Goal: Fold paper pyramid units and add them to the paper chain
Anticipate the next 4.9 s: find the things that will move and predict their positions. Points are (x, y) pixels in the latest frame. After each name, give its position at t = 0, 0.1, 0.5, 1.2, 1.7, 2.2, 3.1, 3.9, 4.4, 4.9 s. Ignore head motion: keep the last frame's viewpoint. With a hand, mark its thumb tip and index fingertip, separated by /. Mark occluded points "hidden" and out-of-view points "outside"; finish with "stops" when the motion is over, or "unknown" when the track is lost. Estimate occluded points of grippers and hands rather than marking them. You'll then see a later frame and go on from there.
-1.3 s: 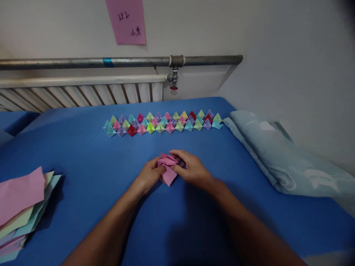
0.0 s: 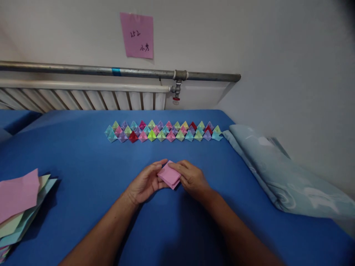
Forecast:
folded pink origami paper: (170, 175) (170, 178) (168, 174) (174, 184) (178, 181) (173, 181) (169, 189) stops
left hand: (165, 167)/(168, 161) (169, 170)/(166, 161) (171, 174)/(166, 160) (172, 171)/(169, 181) (173, 172)/(165, 186) (175, 181)/(170, 184) (160, 193)/(169, 193) (159, 195)/(165, 191) (162, 187)/(162, 190) (162, 183)/(158, 187)
right hand: (178, 171)/(167, 164) (176, 174)/(165, 167) (181, 168)/(173, 159) (173, 168)/(175, 174) (177, 163)/(180, 172) (175, 164)/(178, 172) (172, 182)/(169, 182) (179, 190)/(172, 192) (177, 183)/(177, 189) (176, 180)/(178, 186)

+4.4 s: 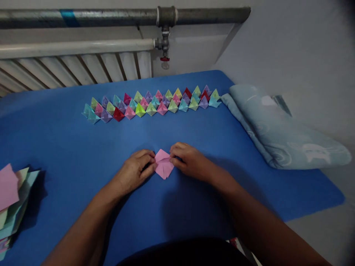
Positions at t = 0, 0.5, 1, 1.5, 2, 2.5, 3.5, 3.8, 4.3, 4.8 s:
left hand: (156, 164)/(157, 166) (156, 159)/(152, 163) (156, 159)/(164, 156) (152, 163)/(162, 162) (153, 163)/(162, 163) (150, 164)/(161, 161) (156, 168)/(159, 162) (154, 167)/(155, 166) (155, 162)/(154, 163) (156, 160)/(153, 162)
right hand: (172, 157)/(172, 163) (171, 155)/(173, 160) (171, 155)/(172, 159) (175, 157)/(176, 154) (170, 165)/(164, 169) (164, 177)/(159, 166) (162, 171)/(163, 168) (163, 165)/(162, 166) (162, 160)/(166, 165) (162, 160)/(164, 161)

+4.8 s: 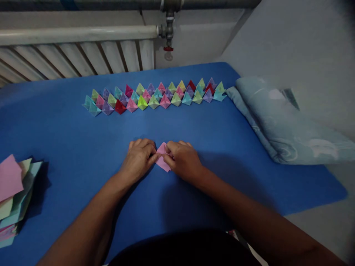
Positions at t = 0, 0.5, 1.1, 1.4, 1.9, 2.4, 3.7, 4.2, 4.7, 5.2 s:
folded pink origami paper: (164, 157) (164, 157) (162, 158) (164, 158) (164, 158) (163, 156) (161, 140) (160, 142) (163, 145) (160, 155)
left hand: (159, 153)/(155, 155) (158, 153)/(154, 154) (153, 154)/(159, 151) (157, 154)/(159, 152) (158, 154)/(159, 142) (157, 151)/(156, 152) (155, 147)/(152, 153) (159, 151)/(153, 155) (163, 154)/(158, 157) (155, 150)/(151, 157)
right hand: (164, 153)/(167, 154) (164, 157)/(160, 153) (165, 155)/(162, 146) (163, 152)/(162, 147) (168, 151)/(169, 148) (163, 147)/(162, 144) (159, 147)/(163, 153) (158, 149)/(160, 153) (162, 145)/(162, 149) (160, 153)/(159, 156)

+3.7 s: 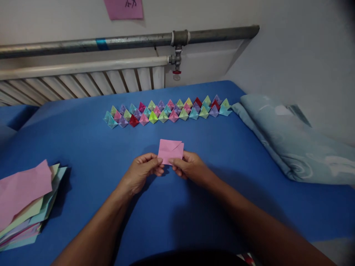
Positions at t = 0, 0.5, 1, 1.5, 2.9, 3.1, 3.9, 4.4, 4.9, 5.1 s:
folded pink origami paper: (171, 152) (170, 154) (172, 157) (169, 166) stops
left hand: (165, 158)/(162, 163) (169, 162)/(163, 165) (172, 165)/(167, 168) (165, 160)/(161, 167) (164, 173)/(168, 170) (165, 167)/(165, 169) (165, 164)/(159, 167) (166, 164)/(170, 162) stops
right hand: (169, 158)/(172, 164) (168, 160)/(169, 164) (171, 156)/(171, 160) (169, 164)/(168, 167) (178, 171)/(176, 172) (178, 167)/(178, 169) (177, 164)/(180, 167) (178, 165)/(172, 163) (179, 166)/(169, 160) (178, 166)/(168, 160)

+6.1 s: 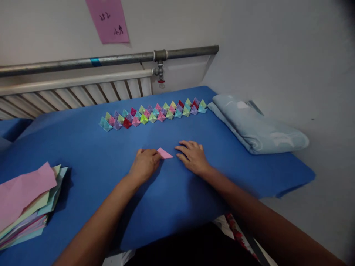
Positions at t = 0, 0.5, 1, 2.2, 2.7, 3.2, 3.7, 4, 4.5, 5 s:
folded pink origami paper: (164, 154) (165, 155) (165, 152) (145, 144) (148, 145) (153, 150) (153, 146) (153, 146) stops
left hand: (159, 158)/(163, 159) (162, 157)/(161, 155) (161, 153)/(162, 154) (149, 144)/(149, 143) (148, 149)/(148, 150) (151, 146)/(151, 146) (149, 146)/(149, 144) (150, 146)/(151, 141) (145, 141)/(150, 142) (149, 141)/(150, 148)
right hand: (178, 153)/(174, 147) (179, 150)/(175, 147) (178, 149)/(175, 146) (158, 137)/(155, 140) (150, 146)/(150, 144) (155, 146)/(153, 148) (156, 143)/(149, 142) (158, 142)/(149, 141) (158, 144)/(153, 142) (154, 142)/(156, 135)

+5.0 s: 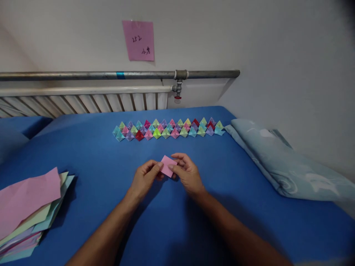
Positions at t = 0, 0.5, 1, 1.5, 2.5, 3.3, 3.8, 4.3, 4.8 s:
folded pink origami paper: (168, 166) (164, 174) (159, 168) (161, 171) (162, 178) (166, 185) stops
left hand: (164, 163)/(163, 171) (164, 164)/(161, 171) (158, 159)/(154, 169) (161, 161)/(157, 171) (165, 166)/(160, 175) (161, 181)/(166, 183) (161, 187)/(166, 186) (163, 186)/(165, 188) (162, 181)/(162, 184)
right hand: (169, 166)/(171, 157) (165, 170)/(167, 161) (161, 175)/(165, 182) (161, 176)/(161, 180) (164, 174)/(164, 169) (169, 179)/(168, 182) (175, 186)/(168, 183) (173, 183)/(168, 186) (174, 178)/(173, 182)

